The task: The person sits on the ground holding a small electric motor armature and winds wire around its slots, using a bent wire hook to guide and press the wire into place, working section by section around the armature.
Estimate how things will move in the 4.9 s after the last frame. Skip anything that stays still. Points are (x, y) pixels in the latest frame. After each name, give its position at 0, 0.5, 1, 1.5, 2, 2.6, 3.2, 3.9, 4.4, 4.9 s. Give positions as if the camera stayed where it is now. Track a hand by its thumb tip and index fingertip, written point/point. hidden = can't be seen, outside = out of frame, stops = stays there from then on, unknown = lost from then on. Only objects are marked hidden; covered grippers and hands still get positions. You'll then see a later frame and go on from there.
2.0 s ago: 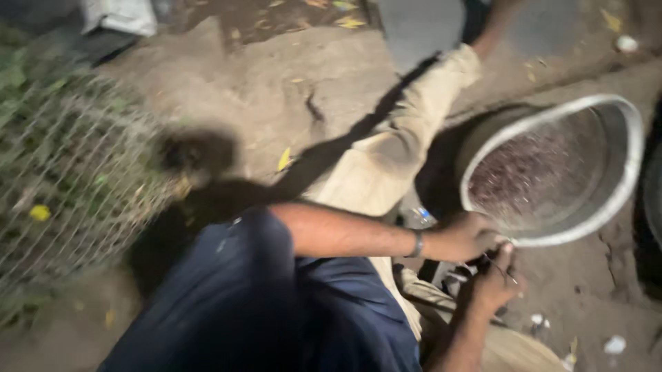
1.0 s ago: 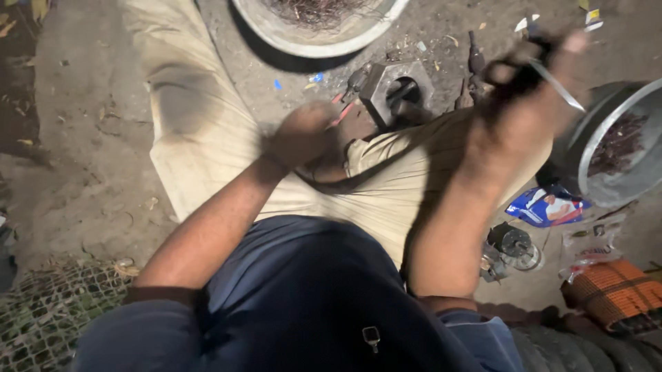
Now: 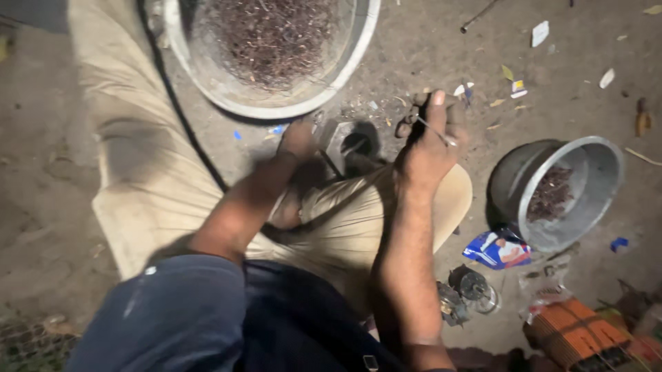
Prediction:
small motor armature: hidden hidden (278, 125) (230, 124) (226, 121) (228, 138) (246, 112) (259, 116) (277, 134) (278, 135)
bent wire hook: (435, 131) (428, 109) (420, 87) hidden hidden hidden (294, 167) (364, 153) (309, 161) (329, 164)
left hand: (317, 133)/(316, 118) (304, 162)/(298, 132) (289, 141)/(291, 113) (246, 145)/(236, 107) (236, 133)/(233, 103) (210, 142)/(227, 111) (256, 124)/(240, 92) (272, 139)/(264, 92) (284, 156)/(279, 111) (288, 158)/(279, 114)
right hand: (439, 96)/(425, 101) (433, 84)/(440, 58) (393, 87)/(389, 79) (322, 107)/(327, 101) (266, 105)/(268, 88) (287, 153)/(281, 140) (284, 148)/(282, 142) (342, 116)/(344, 110) (292, 137)/(301, 123) (308, 129)/(304, 121)

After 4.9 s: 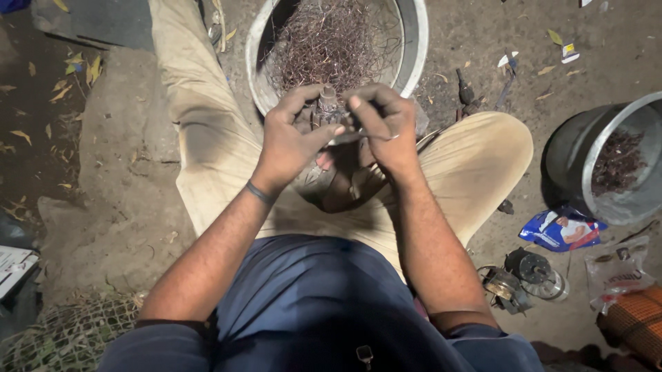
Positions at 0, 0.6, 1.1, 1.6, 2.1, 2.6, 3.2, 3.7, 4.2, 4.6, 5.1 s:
small motor armature: (327, 110) (321, 111) (320, 108) (322, 113) (314, 116) (317, 118) (324, 121) (331, 125) (330, 111) (327, 107) (319, 93)
bent wire hook: (375, 133) (408, 127) (399, 102) (405, 114) (392, 146) (398, 139) (409, 143) (410, 125) (413, 123) (436, 126) (373, 122)
left hand: (337, 130)/(327, 91) (338, 127)/(330, 84) (335, 119)/(332, 86) (330, 129)/(333, 98) (329, 123)/(327, 96) (331, 129)/(327, 87) (338, 134)/(337, 83) (329, 143)/(341, 83) (324, 119)/(327, 80) (313, 112)/(320, 80) (315, 110)/(311, 81)
right hand: (354, 101)/(350, 95) (364, 118)/(358, 115) (369, 107)/(368, 95) (363, 114)/(367, 107) (341, 131)/(345, 130) (348, 131)/(354, 132) (361, 127)/(370, 129) (371, 120)/(379, 116) (370, 115)/(383, 112) (395, 123)/(386, 115) (330, 124)/(339, 122)

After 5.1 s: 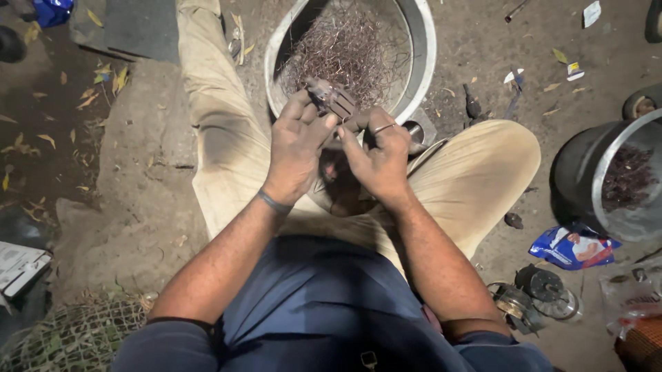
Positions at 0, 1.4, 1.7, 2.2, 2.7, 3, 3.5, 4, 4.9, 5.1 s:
small motor armature: (333, 100) (289, 98) (286, 111) (327, 121) (322, 112) (318, 105) (325, 115) (321, 130) (307, 108) (300, 93)
bent wire hook: (384, 128) (477, 115) (465, 112) (382, 119) (400, 132) (406, 132) (444, 122) (391, 118) (391, 123) (401, 124)
left hand: (329, 116)/(326, 89) (278, 88)/(299, 71) (269, 98)/(297, 80) (330, 115)/(337, 92) (305, 104)/(326, 86) (313, 101)/(315, 88) (327, 115)/(327, 100) (305, 106)/(332, 107) (288, 89)/(323, 85) (278, 90)/(302, 79)
right hand: (342, 129)/(352, 128) (439, 109)/(443, 115) (428, 93)/(433, 97) (345, 125)/(345, 117) (358, 134)/(364, 131) (358, 136)/(366, 132) (405, 107)/(409, 112) (346, 123)/(351, 104) (355, 131)/(360, 130) (360, 125)/(366, 125)

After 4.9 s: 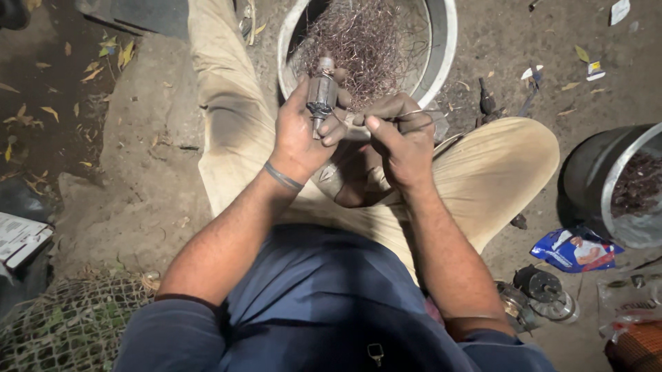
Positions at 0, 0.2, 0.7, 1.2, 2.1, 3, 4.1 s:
small motor armature: (322, 94) (315, 77) (313, 76) (336, 115) (302, 80) (327, 104) (345, 111)
bent wire hook: (409, 114) (420, 115) (412, 151) (405, 111) (425, 139) (431, 95) (466, 94)
left hand: (303, 72)/(340, 71) (293, 73)/(318, 63) (323, 83)/(313, 69) (330, 97)/(345, 106) (311, 81)/(300, 70) (310, 81)/(335, 97) (341, 88)/(352, 107)
right hand: (371, 121)/(376, 120) (377, 115)/(383, 115) (375, 127)/(384, 127) (351, 117)/(358, 99) (378, 119)/(384, 120) (384, 94)/(380, 93) (439, 85)/(435, 90)

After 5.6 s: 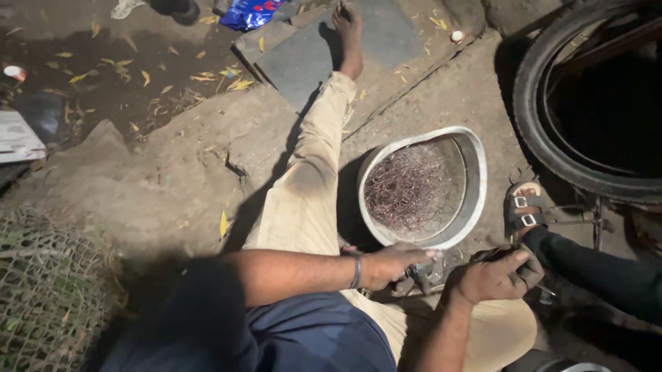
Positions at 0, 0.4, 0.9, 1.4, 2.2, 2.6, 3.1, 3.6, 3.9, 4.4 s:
small motor armature: (416, 273) (420, 188) (393, 196) (406, 203) (409, 215) stops
bent wire hook: (533, 282) (470, 252) (475, 257) (480, 263) (442, 268) (447, 270) (452, 265) stops
left hand: (429, 251)/(434, 262) (427, 182)/(423, 190) (400, 199)/(404, 187) (408, 217)/(415, 190) (406, 233)/(416, 200) (406, 234)/(416, 201) (406, 235)/(421, 202) stops
right hand: (521, 252)/(512, 248) (456, 229)/(461, 231) (450, 221)/(444, 215) (477, 248)/(467, 242) (426, 237)/(431, 238) (427, 238)/(432, 238) (425, 240)/(428, 236) stops

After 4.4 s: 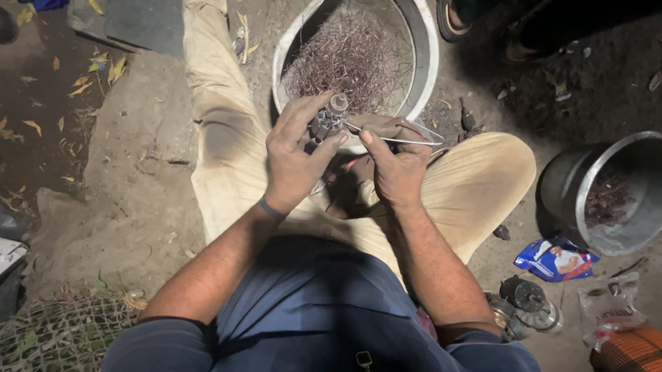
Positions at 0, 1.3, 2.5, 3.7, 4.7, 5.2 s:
bent wire hook: (405, 137) (401, 156) (386, 178) (378, 161) (382, 140) (384, 141)
left hand: (342, 137)/(328, 95) (342, 140)/(329, 96) (336, 149)/(329, 104) (336, 133)/(328, 99) (344, 124)/(349, 105) (343, 126)/(341, 100)
right hand: (365, 133)/(364, 129) (361, 132)/(365, 127) (355, 139)/(365, 142) (347, 129)/(351, 119) (353, 120)/(355, 112) (346, 130)/(348, 124)

